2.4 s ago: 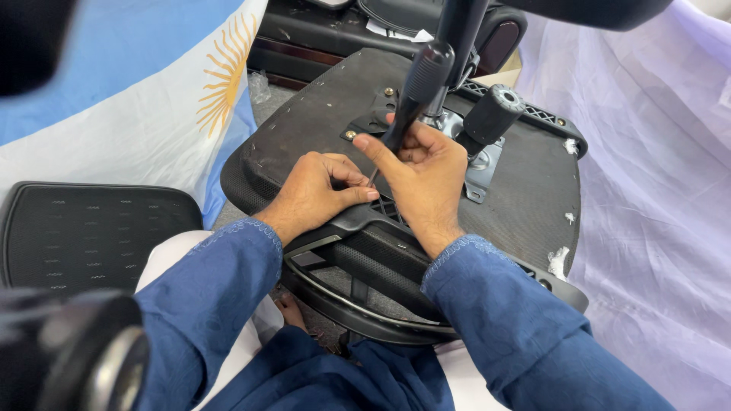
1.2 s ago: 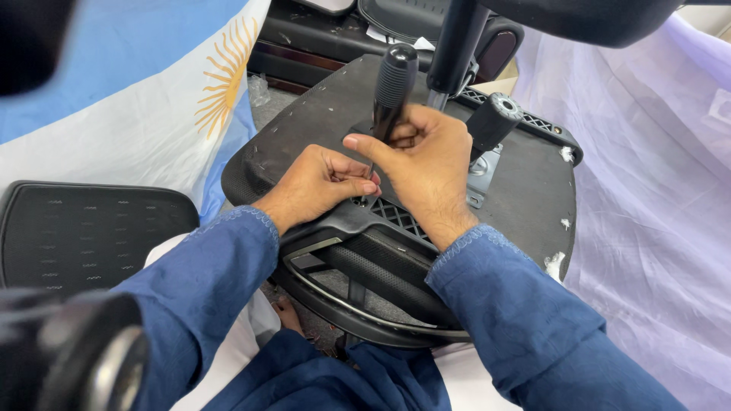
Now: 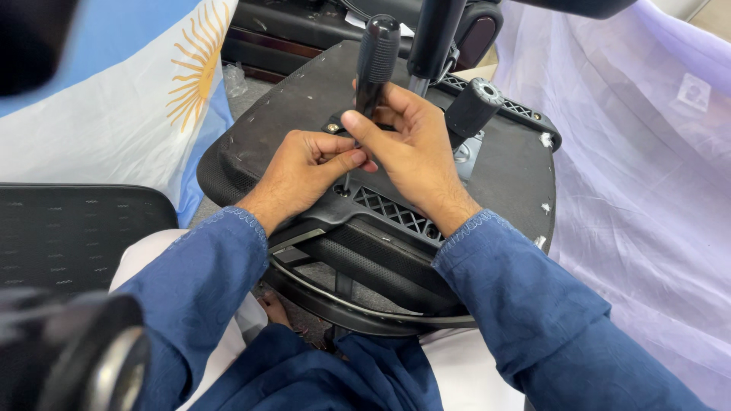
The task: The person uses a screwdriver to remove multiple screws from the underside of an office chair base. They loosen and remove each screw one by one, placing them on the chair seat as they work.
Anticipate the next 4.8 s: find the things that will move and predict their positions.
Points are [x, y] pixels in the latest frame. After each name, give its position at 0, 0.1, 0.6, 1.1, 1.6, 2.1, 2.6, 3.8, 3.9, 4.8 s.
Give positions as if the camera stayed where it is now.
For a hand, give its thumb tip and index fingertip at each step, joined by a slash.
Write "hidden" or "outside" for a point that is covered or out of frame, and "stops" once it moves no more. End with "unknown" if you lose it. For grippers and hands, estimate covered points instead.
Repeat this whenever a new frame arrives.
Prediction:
black-handled screwdriver: [369, 91] [373, 93] [380, 97] [376, 97] [370, 94] [379, 90] [391, 98] [379, 99] [371, 98] [382, 87]
left hand: [366, 155]/[374, 156] [365, 162]/[371, 164] [371, 171]/[359, 162] [360, 176]/[356, 163] [365, 173]/[371, 162] [365, 172]/[369, 168] [364, 180]/[361, 175] [358, 188]/[353, 180] [358, 187]/[351, 181] [362, 173]/[366, 169]
right hand: [354, 119]/[354, 96] [351, 118]/[360, 110] [356, 123]/[366, 97] [362, 125]/[372, 92] [357, 120]/[362, 78] [363, 118]/[366, 79] [357, 125]/[378, 72] [356, 131]/[362, 100] [355, 127]/[362, 87] [365, 120]/[366, 88]

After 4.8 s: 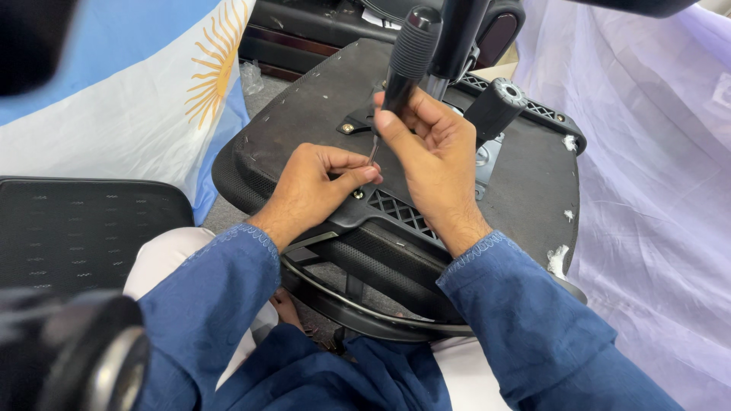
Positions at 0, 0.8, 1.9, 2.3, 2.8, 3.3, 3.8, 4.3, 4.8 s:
black-handled screwdriver: [400, 85] [401, 88] [384, 82] [404, 85] [428, 96] [415, 88] [445, 103] [415, 133] [414, 138]
left hand: [376, 172]/[379, 168] [373, 183]/[367, 178] [369, 180]/[362, 170] [373, 174]/[376, 163] [374, 176]/[379, 169] [376, 187]/[363, 174] [358, 207]/[363, 192] [364, 198]/[358, 194] [381, 196]/[356, 191]
right hand: [382, 118]/[383, 85] [374, 130]/[379, 102] [371, 128]/[390, 91] [393, 108]/[392, 83] [389, 116]/[413, 74] [378, 118]/[389, 83] [430, 106]/[416, 107] [403, 144]/[398, 141] [401, 146]/[396, 142]

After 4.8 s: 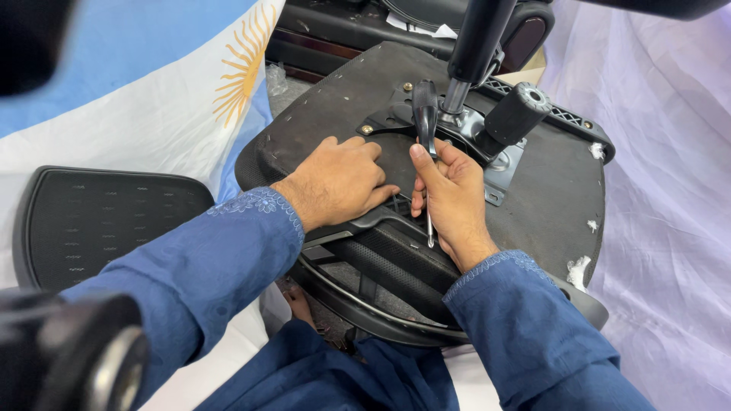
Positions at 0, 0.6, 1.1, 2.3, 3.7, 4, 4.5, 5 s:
black-handled screwdriver: [427, 139] [427, 138] [427, 137] [441, 132] [412, 154] [411, 153] [402, 151] [415, 106]
upturned black office chair seat with armrests: [436, 179] [436, 179] [436, 179] [436, 179] [435, 155] [439, 152] stops
brass screw: hidden hidden hidden [401, 167] [382, 112] stops
left hand: [393, 197]/[368, 191] [391, 195]/[369, 190] [388, 195]/[366, 191] [397, 170]/[384, 170] [355, 171]/[330, 127] [400, 196]/[382, 169] [374, 193]/[369, 157] [384, 191]/[390, 179]
right hand: [414, 147]/[409, 143] [414, 148]/[410, 141] [415, 146]/[411, 142] [428, 138]/[422, 135] [412, 179]/[424, 164] [414, 181]/[411, 162] [409, 172]/[397, 166] [417, 124]/[406, 104]

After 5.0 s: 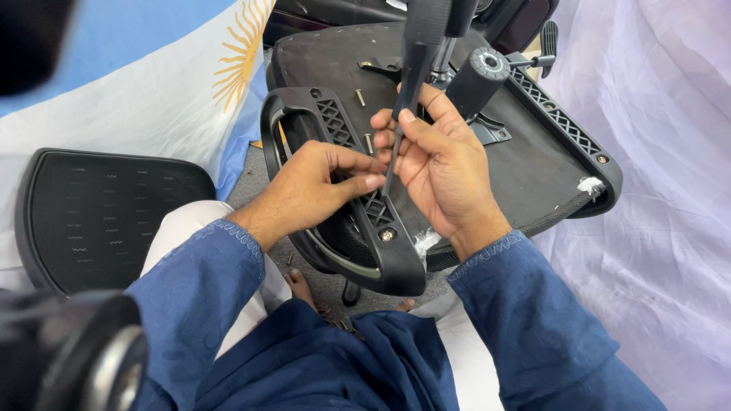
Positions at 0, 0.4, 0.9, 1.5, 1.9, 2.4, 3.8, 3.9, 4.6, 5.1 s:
black-handled screwdriver: [409, 91] [419, 100] [417, 94] [421, 100] [417, 102] [418, 106] [422, 102] [421, 101] [413, 98] [414, 99]
brass screw: [387, 235] [387, 235] [387, 235] [387, 235] [387, 235] [381, 211] stops
left hand: [377, 183]/[384, 169] [401, 261]/[383, 177] [393, 254]/[387, 173] [381, 195]/[388, 191] [380, 193]/[383, 194] [383, 197]/[386, 201] [397, 187]/[401, 183] [396, 190]/[399, 181] [399, 193]/[390, 184] [397, 198]/[385, 185]
right hand: [410, 112]/[399, 89] [417, 129]/[411, 101] [419, 125]/[401, 93] [422, 138]/[398, 109] [423, 138]/[396, 112] [423, 146]/[394, 126] [392, 136]/[401, 120] [393, 135]/[399, 119] [399, 130]/[401, 103] [388, 134]/[405, 123]

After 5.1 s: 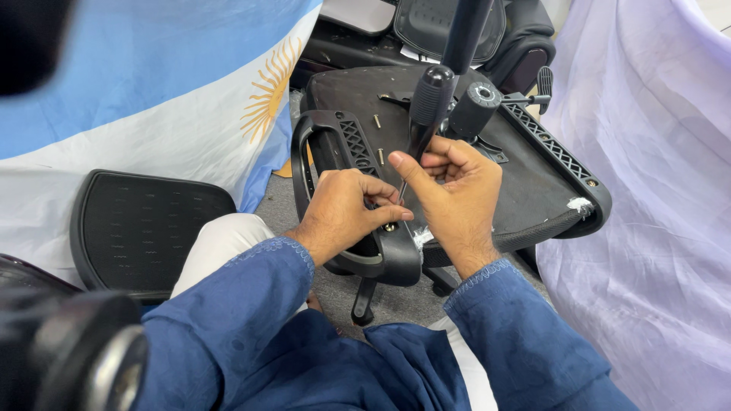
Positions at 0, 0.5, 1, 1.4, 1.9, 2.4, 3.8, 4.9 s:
black-handled screwdriver: [421, 129] [429, 136] [428, 134] [411, 121] [433, 134] [418, 121] [431, 124] [445, 130]
left hand: [406, 218]/[394, 205] [406, 222]/[397, 211] [403, 216]/[406, 210] [398, 204]/[404, 197] [402, 213]/[401, 204] [396, 201]/[409, 196] [402, 204]/[408, 196] [402, 203]/[411, 191]
right hand: [399, 159]/[413, 150] [394, 168]/[405, 143] [401, 178]/[406, 150] [402, 198]/[398, 183] [396, 179]/[404, 162] [405, 174]/[412, 138] [411, 153]/[418, 124] [413, 151]/[429, 118]

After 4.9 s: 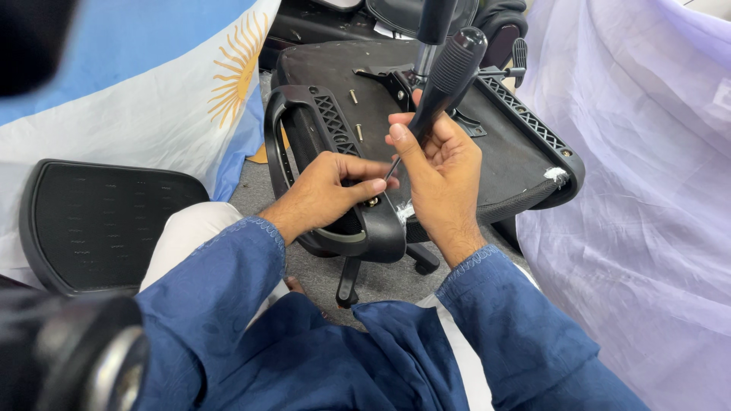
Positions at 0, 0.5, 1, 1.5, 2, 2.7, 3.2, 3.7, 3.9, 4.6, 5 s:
black-handled screwdriver: [431, 105] [427, 96] [438, 102] [448, 107] [427, 90] [421, 88] [420, 92] [417, 88] [420, 89] [435, 95] [442, 90]
left hand: [387, 185]/[396, 172] [383, 188]/[387, 179] [388, 192]/[383, 180] [386, 184]/[389, 180] [383, 182]/[388, 172] [384, 189]/[378, 177] [384, 193]/[373, 183] [392, 192]/[387, 179] [387, 188]/[385, 181] [388, 189]/[383, 183] [385, 206]/[378, 173]
right hand: [397, 128]/[413, 93] [398, 131]/[411, 97] [394, 132]/[409, 97] [398, 131]/[441, 90] [393, 136]/[407, 98] [387, 132]/[399, 91] [385, 138]/[396, 100] [387, 134]/[393, 99] [389, 134]/[397, 97] [391, 133]/[400, 97] [403, 126]/[417, 90]

